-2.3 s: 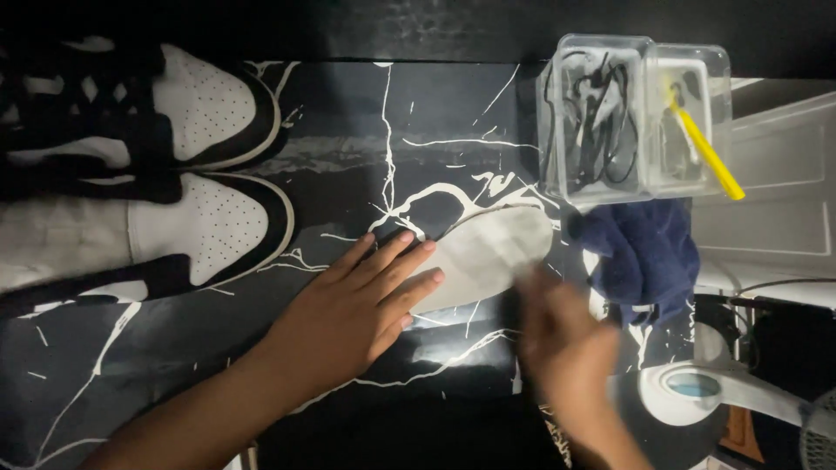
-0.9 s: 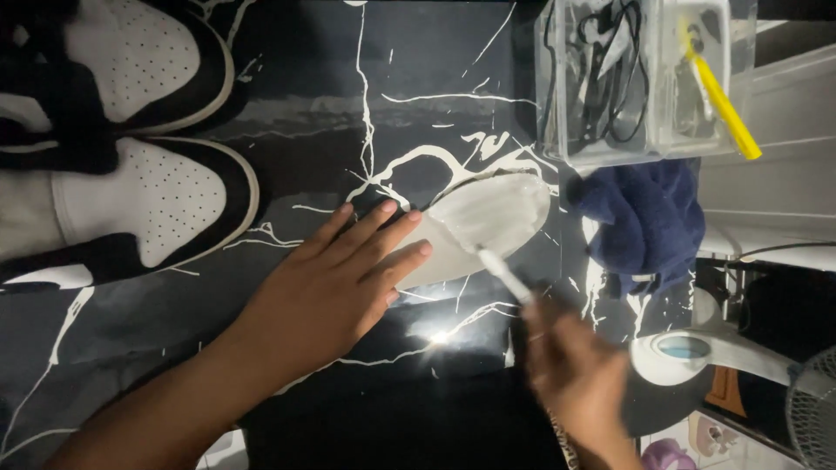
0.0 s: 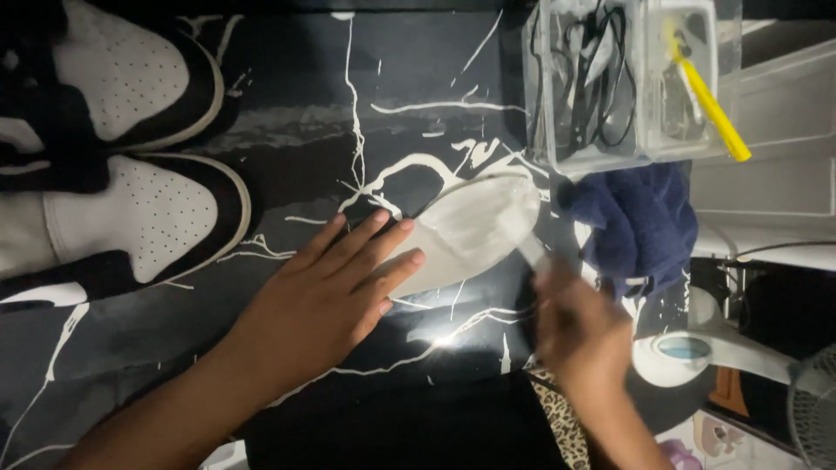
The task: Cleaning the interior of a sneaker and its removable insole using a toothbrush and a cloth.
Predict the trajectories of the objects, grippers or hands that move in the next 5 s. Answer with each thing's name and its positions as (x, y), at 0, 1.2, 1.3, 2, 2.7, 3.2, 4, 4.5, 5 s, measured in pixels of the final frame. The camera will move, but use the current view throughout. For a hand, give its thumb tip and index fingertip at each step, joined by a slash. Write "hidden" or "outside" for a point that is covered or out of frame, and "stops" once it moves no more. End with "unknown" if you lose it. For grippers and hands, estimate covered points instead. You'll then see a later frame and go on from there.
white toothbrush: (538, 258) (501, 229) (524, 209) (522, 207) (523, 208) (515, 207) (471, 251) (484, 256) (504, 247)
white shoe insole: (455, 238) (434, 249) stops
left hand: (383, 303)/(420, 255) (406, 319)/(419, 264) (408, 317)/(419, 262) (406, 320)/(416, 265) (406, 319)/(417, 265) (406, 321)/(418, 264) (408, 324)/(415, 266) (410, 323)/(399, 271) (410, 322)/(397, 272)
right hand: (560, 286)/(538, 288) (514, 248)/(512, 237) (539, 227)/(532, 223) (535, 223)/(528, 216) (532, 219)/(530, 238) (522, 219)/(530, 232) (476, 263)/(463, 247) (497, 277)/(493, 262) (514, 265)/(523, 269)

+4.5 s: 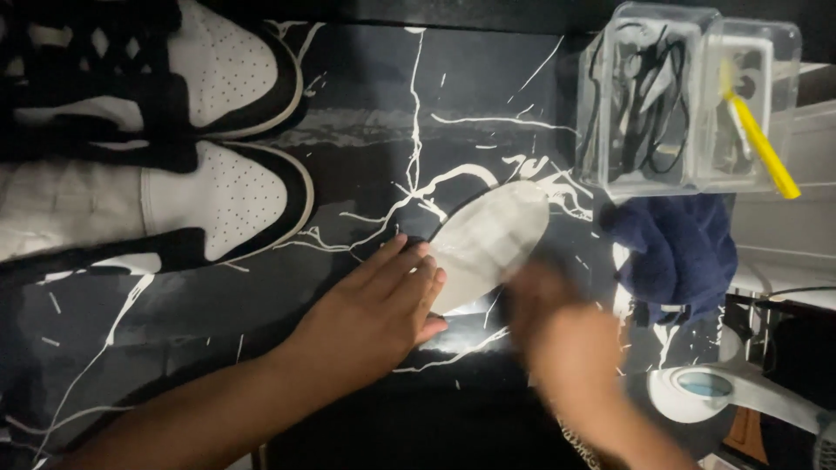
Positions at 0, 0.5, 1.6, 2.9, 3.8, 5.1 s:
white toothbrush: (520, 268) (541, 260) (542, 286) (540, 261) (761, 136) (805, 84)
right hand: (532, 289)/(528, 274) (551, 278)/(557, 284) (550, 311)/(555, 318) (544, 284)/(542, 282) (782, 155)/(765, 164) (816, 118)/(824, 105)

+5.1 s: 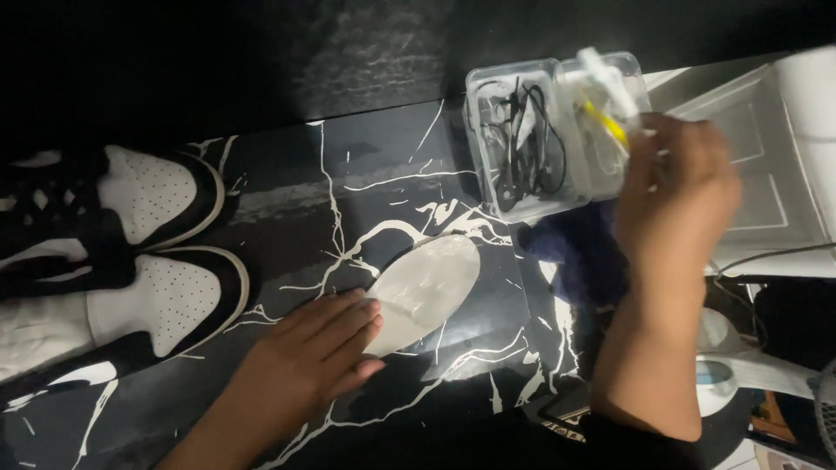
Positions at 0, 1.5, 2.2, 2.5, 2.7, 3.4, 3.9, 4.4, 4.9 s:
white toothbrush: (627, 107) hidden (534, 277) (451, 292) (467, 271) (485, 293) (498, 295) (498, 308) (503, 293)
right hand: (645, 131)/(646, 121) (615, 211)/(621, 227) (565, 284)/(551, 312) (475, 314)/(464, 306) (488, 291)/(487, 270) (507, 319)/(501, 305) (516, 314)/(524, 325) (512, 330)/(517, 335) (524, 322)/(523, 311)

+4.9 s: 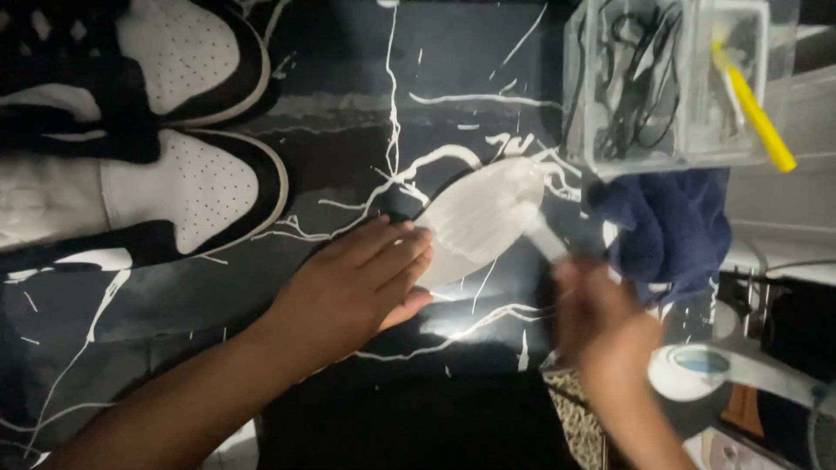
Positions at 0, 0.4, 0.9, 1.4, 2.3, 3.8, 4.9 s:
white toothbrush: (553, 249) (561, 222) (549, 207) (519, 239) (544, 247) (503, 251) (535, 254)
right hand: (570, 283)/(570, 272) (575, 243)/(585, 263) (557, 226)/(573, 250) (519, 257)/(525, 253) (562, 271)/(562, 266) (510, 271)/(513, 265) (550, 281)/(548, 276)

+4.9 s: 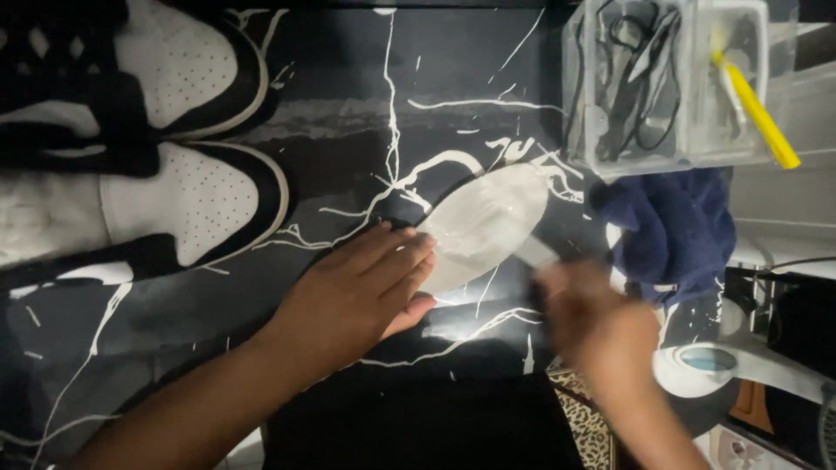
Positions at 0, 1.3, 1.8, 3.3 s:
white toothbrush: (539, 257) (831, 156) (792, 105) (747, 118)
white shoe insole: (472, 232) (474, 243) (463, 251) (407, 259)
navy blue cloth: (666, 232) (666, 232) (666, 232) (481, 256)
left hand: (434, 301)/(429, 262) (427, 304)/(426, 267) (415, 311)/(418, 270) (395, 308)/(378, 200)
right hand: (555, 284)/(552, 278) (813, 184)/outside (793, 123)/(776, 125) (444, 266)/(439, 224)

